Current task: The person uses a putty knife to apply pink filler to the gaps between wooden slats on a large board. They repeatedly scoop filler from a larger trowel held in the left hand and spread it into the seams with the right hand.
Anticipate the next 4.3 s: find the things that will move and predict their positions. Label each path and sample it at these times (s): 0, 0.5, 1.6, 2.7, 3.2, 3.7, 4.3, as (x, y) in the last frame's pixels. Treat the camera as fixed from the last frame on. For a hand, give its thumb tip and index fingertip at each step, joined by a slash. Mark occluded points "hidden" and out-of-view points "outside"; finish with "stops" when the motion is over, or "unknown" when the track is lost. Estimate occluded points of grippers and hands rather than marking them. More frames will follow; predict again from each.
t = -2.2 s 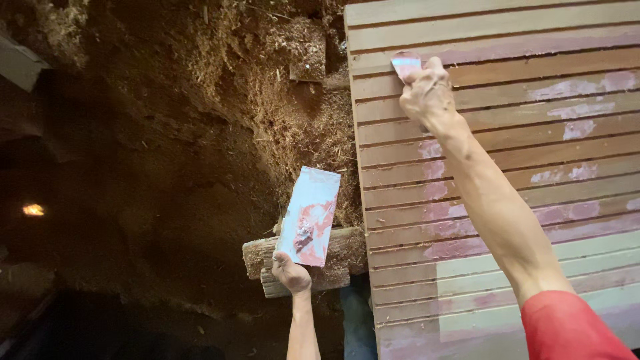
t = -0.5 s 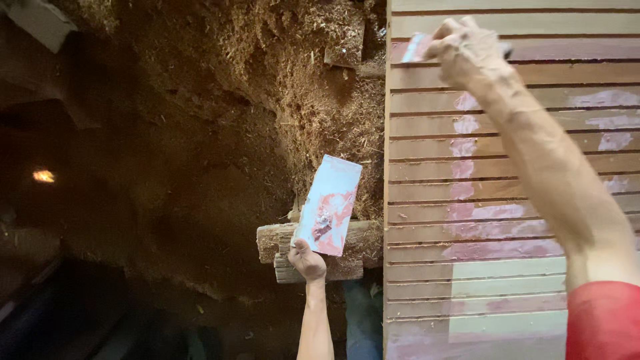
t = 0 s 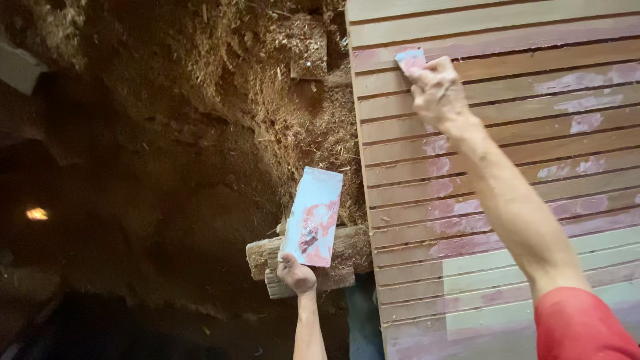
small putty knife: (414, 67) (399, 69) (482, 51) (455, 77) (426, 52) (520, 44) (523, 40)
right hand: (419, 88)/(404, 70) (402, 88)/(393, 81) (485, 61)/(473, 51) (463, 85)/(452, 75) (438, 68)/(423, 63) (543, 56)/(516, 55) (539, 63)/(523, 51)

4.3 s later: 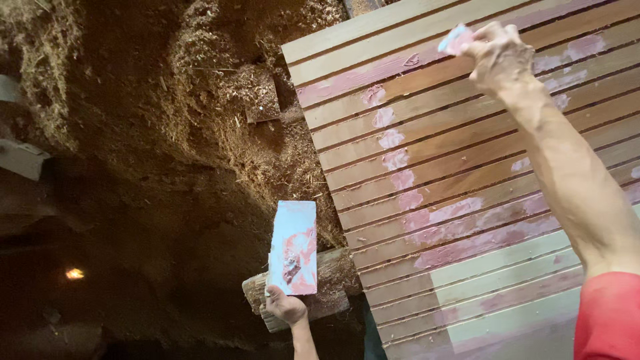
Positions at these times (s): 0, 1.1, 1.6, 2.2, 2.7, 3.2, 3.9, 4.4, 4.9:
small putty knife: (461, 43) (463, 319) outside outside outside outside (604, 2) outside outside
large rectangular trowel with pink filler: (294, 248) (295, 253) outside outside outside (584, 182) (566, 186) (566, 185) (544, 189)
left hand: (267, 286)/(282, 275) (268, 304)/(273, 287) outside outside outside (563, 226)/(548, 209) (552, 229)/(542, 215) (553, 228)/(544, 217) (532, 230)/(530, 231)
right hand: (482, 61)/(464, 53) (467, 348)/(459, 322) outside outside outside outside (608, 17)/(599, 6) outside outside

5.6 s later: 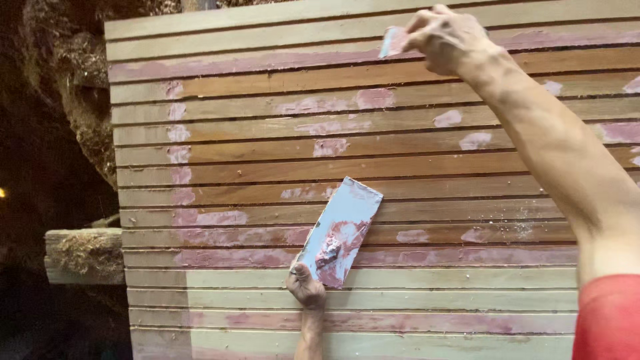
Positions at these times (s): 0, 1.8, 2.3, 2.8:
small putty knife: (401, 41) (523, 33) (522, 60) (508, 60)
right hand: (430, 51)/(404, 51) (546, 35)/(530, 35) (526, 75)/(517, 63) (516, 73)/(499, 67)

